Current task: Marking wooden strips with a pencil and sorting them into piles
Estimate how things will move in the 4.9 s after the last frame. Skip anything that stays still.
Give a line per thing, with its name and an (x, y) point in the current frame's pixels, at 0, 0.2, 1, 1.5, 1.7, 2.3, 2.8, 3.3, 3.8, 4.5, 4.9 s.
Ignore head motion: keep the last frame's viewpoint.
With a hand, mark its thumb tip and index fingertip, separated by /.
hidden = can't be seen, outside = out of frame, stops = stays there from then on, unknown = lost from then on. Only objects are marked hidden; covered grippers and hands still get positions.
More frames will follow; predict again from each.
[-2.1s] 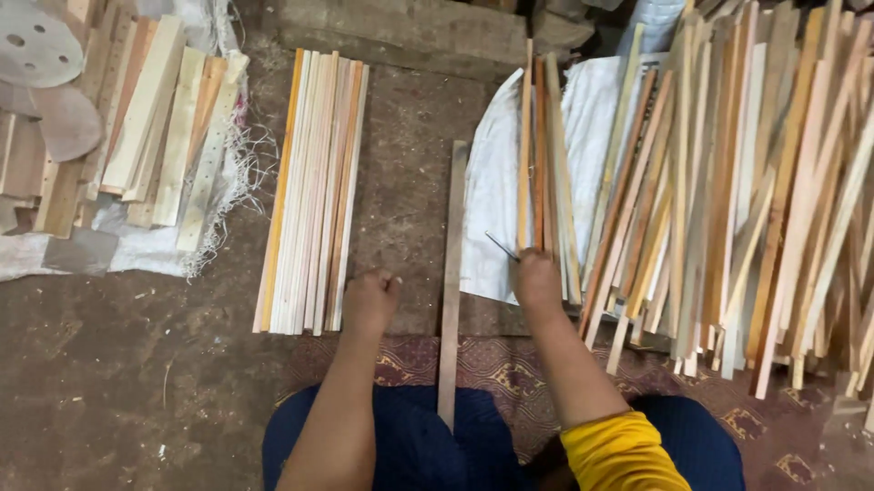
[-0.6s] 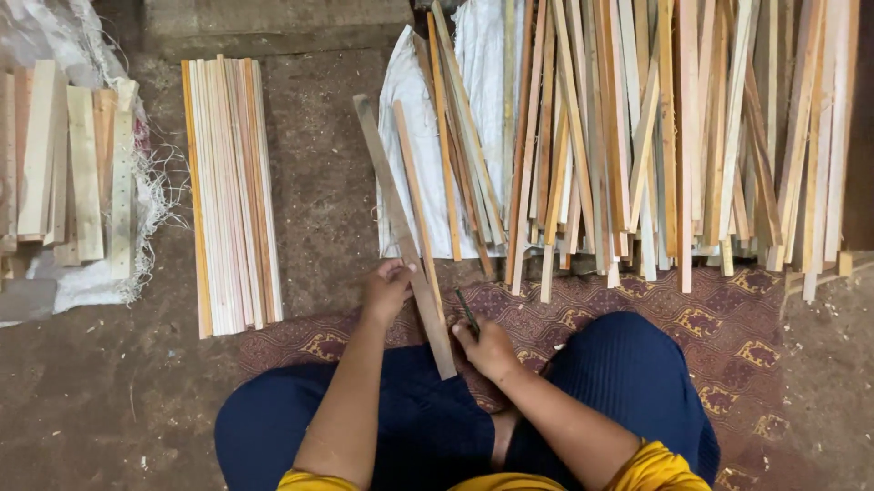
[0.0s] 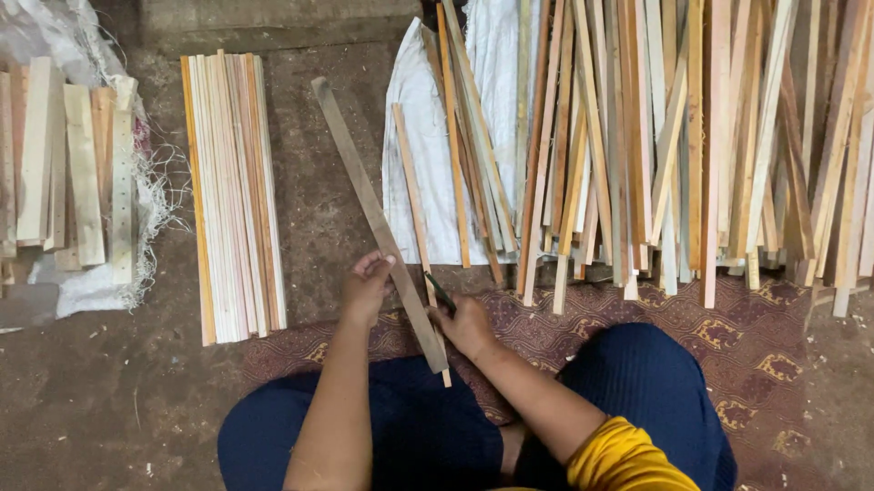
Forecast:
flat grey-brown wooden template strip: (380, 225) (369, 219) (367, 216) (391, 218) (400, 223) (401, 218) (398, 217) (400, 217) (400, 220) (399, 224) (404, 229)
dark green pencil: (441, 293) (426, 283) (425, 270) (449, 288) (450, 327) (451, 329) (448, 330) (439, 337) (434, 357) (440, 357) (452, 343)
thin orange wooden strip: (422, 245) (415, 235) (405, 228) (400, 219) (401, 219) (403, 217) (404, 216) (412, 228) stops
left hand: (391, 260)/(387, 256) (383, 255)/(379, 249) (380, 248)/(374, 245) (402, 250)/(394, 247) (411, 255)/(404, 252) (392, 201)/(383, 199) (390, 206)/(385, 201) (392, 208)/(386, 203) (396, 212)/(393, 208) (396, 217)/(390, 214) (398, 222)/(394, 214)
right hand: (430, 313)/(445, 316) (422, 296)/(431, 305) (416, 295)/(435, 293) (435, 300)/(450, 314) (439, 349)/(446, 344) (443, 342)/(450, 356) (440, 347)/(446, 325) (425, 356)/(442, 322) (431, 370)/(438, 329) (444, 375)/(435, 328) (446, 381)/(448, 338)

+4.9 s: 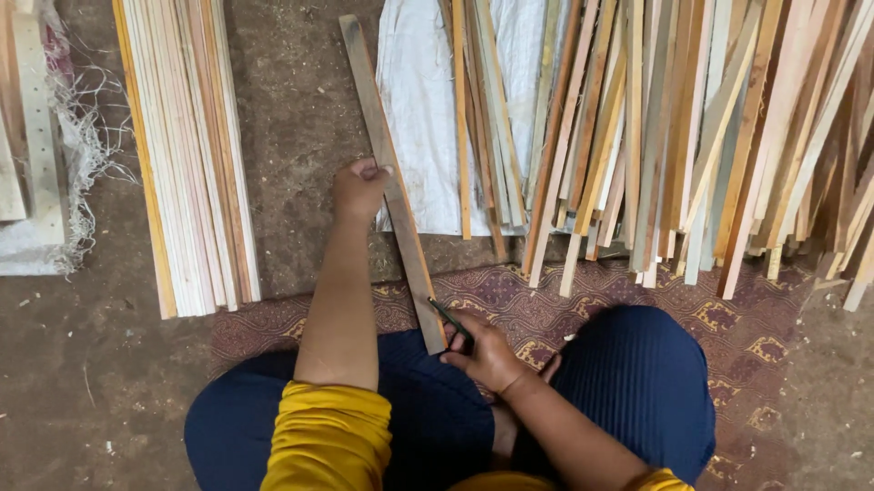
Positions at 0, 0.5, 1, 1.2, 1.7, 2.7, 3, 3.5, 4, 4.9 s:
flat grey-brown wooden template strip: (392, 184) (393, 184) (393, 184) (393, 184) (395, 182) (394, 184) (395, 184) (395, 199) stops
dark green pencil: (451, 321) (443, 327) (439, 326) (439, 324) (440, 321) (426, 334) (437, 318) (437, 80) (403, 42) (412, 88)
left hand: (385, 175)/(379, 165) (388, 174)/(379, 165) (385, 171)/(377, 164) (382, 173)/(377, 164) (386, 170)/(380, 165) (385, 171)/(379, 170) (386, 171)/(379, 167) (377, 166)/(357, 131) (383, 169)/(367, 136) (383, 173)/(367, 139)
right hand: (445, 361)/(446, 315) (441, 357)/(437, 313) (437, 360)/(435, 311) (436, 360)/(435, 312) (446, 359)/(439, 309) (452, 349)/(433, 309) (441, 361)/(430, 304) (414, 64)/(408, 59) (375, 39)/(377, 34) (383, 89)/(380, 87)

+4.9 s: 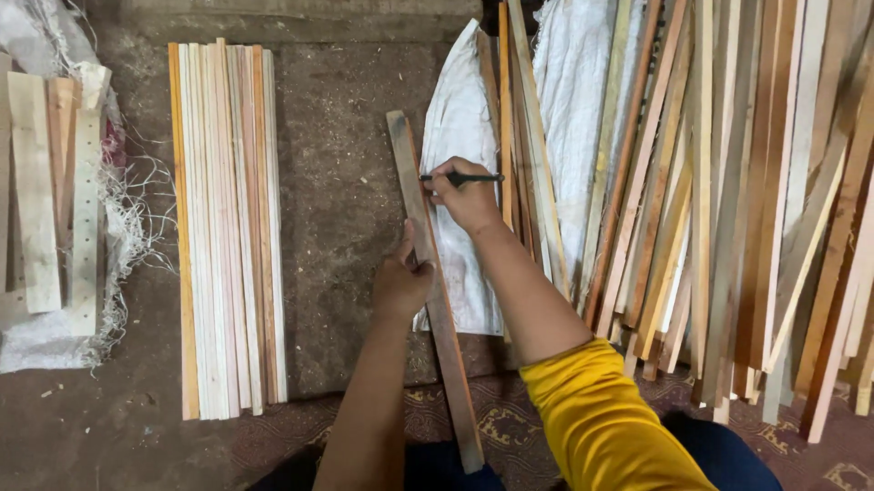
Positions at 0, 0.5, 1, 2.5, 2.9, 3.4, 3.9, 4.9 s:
flat grey-brown wooden template strip: (434, 292) (431, 283) (428, 264) (407, 271) (407, 259) stops
dark green pencil: (463, 177) (482, 267) (508, 354) (507, 367) (470, 235) (377, 150) (267, 120) (309, 203)
thin orange wooden strip: (444, 292) (442, 287) (439, 269) (425, 263) (436, 272) (374, 219) (250, 181) (233, 166)
left hand: (429, 268)/(412, 228) (427, 266)/(408, 223) (424, 266)/(408, 223) (401, 272)/(387, 247) (472, 373)/(457, 381) (403, 338)/(387, 332) (263, 300)/(252, 306) (243, 309)/(241, 309)
right hand: (432, 177)/(428, 175) (450, 266)/(447, 261) (472, 347)/(467, 345) (492, 387)/(480, 388) (449, 267)/(449, 261) (364, 195)/(372, 189) (253, 163)/(261, 158) (297, 225)/(321, 222)

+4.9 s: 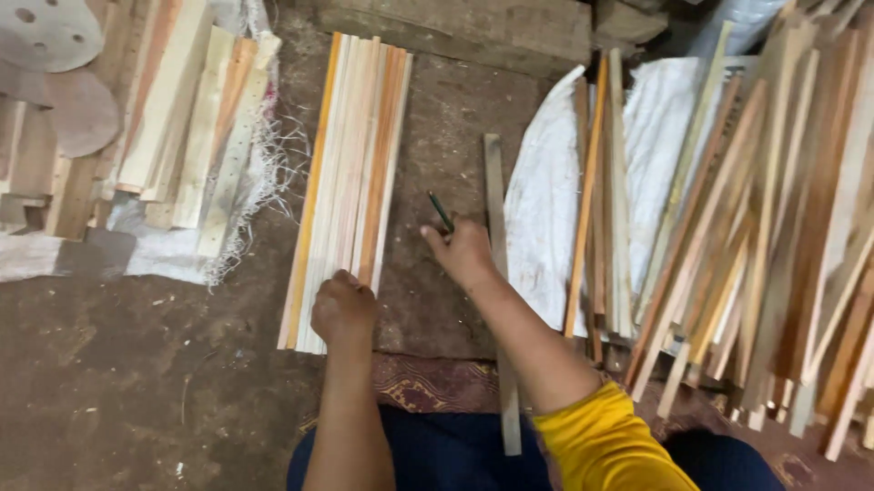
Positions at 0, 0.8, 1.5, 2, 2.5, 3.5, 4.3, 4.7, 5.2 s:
flat grey-brown wooden template strip: (500, 280) (516, 305) (484, 300) (513, 289) (529, 291) (517, 289) (518, 291) (517, 291) (504, 285)
dark green pencil: (441, 213) (580, 295) (574, 426) (601, 424) (583, 443) (600, 441) stops
thin orange wooden strip: (380, 170) (401, 227) stops
thin orange wooden strip: (586, 195) (587, 193) (526, 291) (527, 297) (536, 330) (515, 301) stops
left hand: (355, 292)/(352, 293) (530, 357)/(516, 348) (509, 358)/(497, 347) (533, 349)/(518, 336) (539, 312)/(522, 298) (511, 258)/(501, 248) stops
right hand: (429, 228)/(443, 231) (587, 324)/(590, 323) (571, 449)/(582, 441) (576, 442)/(585, 438) (569, 469)/(562, 464) (566, 468)/(576, 462) (565, 461)/(570, 463) stops

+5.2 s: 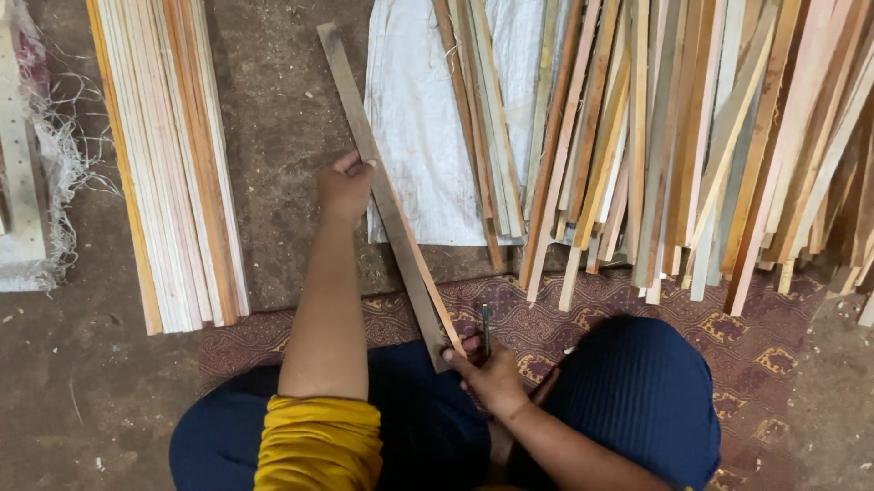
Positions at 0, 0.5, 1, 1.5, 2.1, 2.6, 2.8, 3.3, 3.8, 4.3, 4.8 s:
dark green pencil: (486, 330) (471, 337) (465, 340) (469, 335) (459, 330) (468, 337) (460, 341) (450, 359) (447, 368) (455, 355) (494, 332)
thin orange wooden strip: (400, 215) (402, 195) (394, 188) (399, 187) stops
left hand: (370, 169)/(362, 157) (351, 175)/(343, 165) (359, 175)/(352, 164) (361, 173)/(355, 165) (356, 168)/(344, 161) (374, 171)/(369, 160) (377, 170)/(372, 161) (376, 164)/(372, 157) (374, 162)/(367, 151) (375, 171)/(368, 159) (374, 170)/(369, 160)
right hand: (447, 357)/(464, 354) (459, 352)/(470, 329) (459, 349)/(464, 334) (462, 350)/(468, 353) (453, 353)/(458, 346) (459, 345)/(462, 333) (451, 352)/(467, 336) (442, 369)/(463, 334) (448, 373)/(460, 329) (444, 369)/(461, 329) (454, 354)/(463, 357)

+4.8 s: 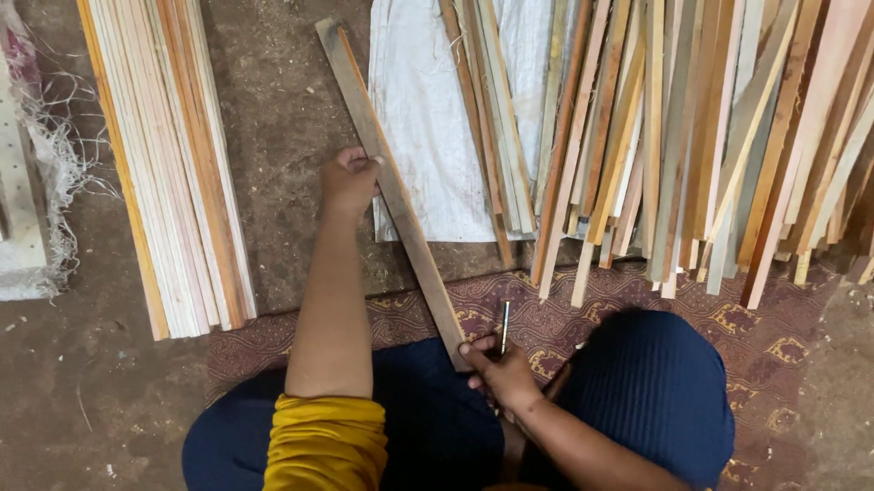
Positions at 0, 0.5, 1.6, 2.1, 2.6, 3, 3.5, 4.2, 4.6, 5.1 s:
dark green pencil: (504, 329) (502, 329) (499, 331) (500, 325) (488, 330) (494, 331) (497, 329) (469, 341) stops
right hand: (464, 352)/(473, 354) (462, 354)/(468, 355) (463, 350)/(472, 358) (466, 345)/(468, 350) (455, 353)/(465, 347) (462, 346)/(461, 350) (457, 351)/(462, 349) (447, 365)/(468, 330) stops

